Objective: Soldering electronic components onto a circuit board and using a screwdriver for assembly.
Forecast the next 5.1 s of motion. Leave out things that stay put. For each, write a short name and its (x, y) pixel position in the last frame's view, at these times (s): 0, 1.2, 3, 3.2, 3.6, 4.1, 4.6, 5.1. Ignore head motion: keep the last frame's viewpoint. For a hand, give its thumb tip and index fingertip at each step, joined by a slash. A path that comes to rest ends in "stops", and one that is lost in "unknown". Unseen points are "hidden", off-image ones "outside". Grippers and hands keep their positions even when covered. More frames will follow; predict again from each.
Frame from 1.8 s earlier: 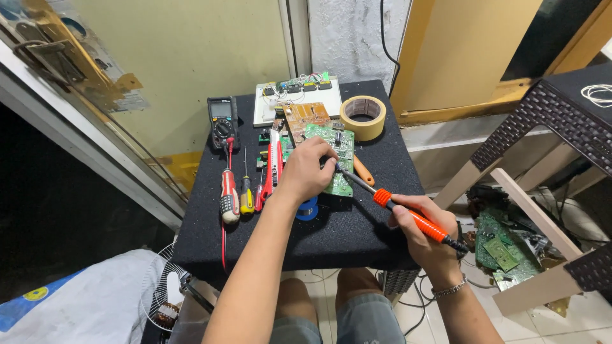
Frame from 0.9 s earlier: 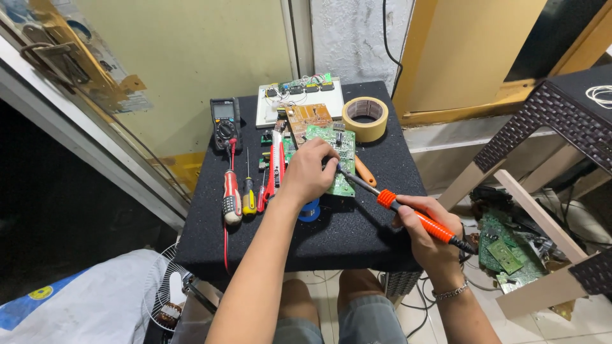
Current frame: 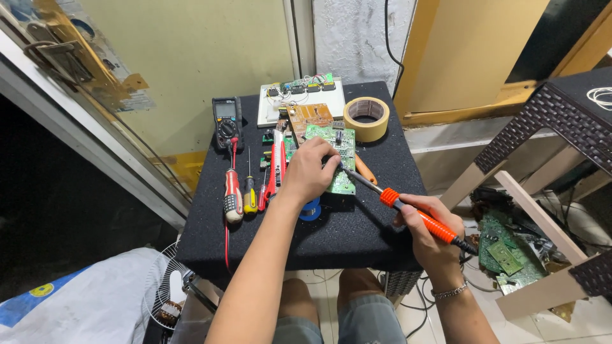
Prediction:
orange soldering iron: (412, 211) (409, 211) (427, 202) (436, 197) (445, 191) (442, 191) (447, 192) (447, 194)
small dark capacitor: (340, 165) (341, 165) hidden (383, 218) stops
left hand: (339, 159)/(338, 159) (338, 158)/(337, 159) (383, 210)/(381, 207) (379, 213)/(371, 204) unknown
right hand: (405, 203)/(401, 195) (402, 204)/(397, 196) (415, 211)/(416, 190) (425, 205)/(428, 186) (437, 200)/(437, 181) (433, 198)/(437, 179) (439, 198)/(440, 180) (444, 199)/(440, 182)

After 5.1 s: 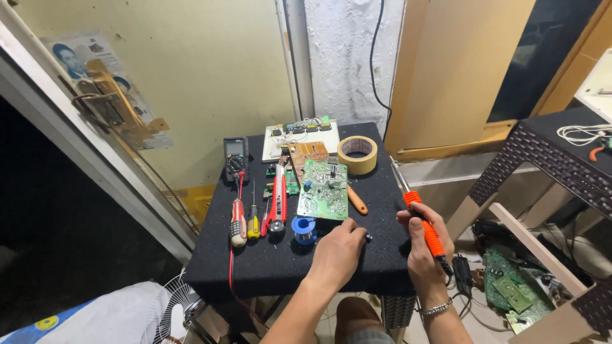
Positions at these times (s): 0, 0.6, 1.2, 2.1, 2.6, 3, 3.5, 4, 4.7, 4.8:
orange soldering iron: (419, 214) (397, 206) (391, 208) (399, 203) (398, 201) (396, 201) (395, 211) (395, 207) (400, 203) (401, 204)
small dark capacitor: (368, 237) (311, 176) (270, 152) hidden hidden (287, 161) (313, 189) (303, 188) (290, 207) (293, 206)
left hand: (360, 238)/(362, 235) (310, 180)/(310, 174) (261, 161)/(259, 154) (290, 216)/(284, 214) (256, 152)/(253, 155) (284, 165)/(284, 164) (311, 195)/(310, 189) (302, 193)/(300, 190) (289, 209)/(287, 206) (290, 207)/(289, 204)
right hand: (415, 218)/(414, 204) (400, 200)/(390, 195) (395, 203)/(389, 201) (402, 200)/(399, 193) (402, 199)/(399, 190) (401, 198)/(396, 193) (399, 204)/(389, 204) (399, 200)/(391, 201) (409, 196)/(399, 197) (410, 195)/(399, 197)

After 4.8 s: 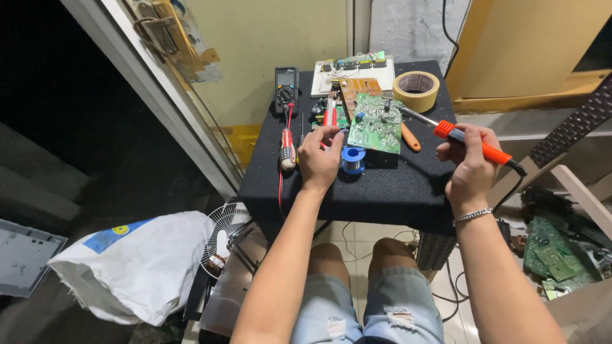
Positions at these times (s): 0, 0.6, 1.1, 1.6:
small dark capacitor: (344, 132) (358, 113) (363, 120) (376, 121)
left hand: (341, 134)/(339, 131) (357, 115)/(356, 111) (361, 122)/(363, 116) (373, 123)/(374, 116)

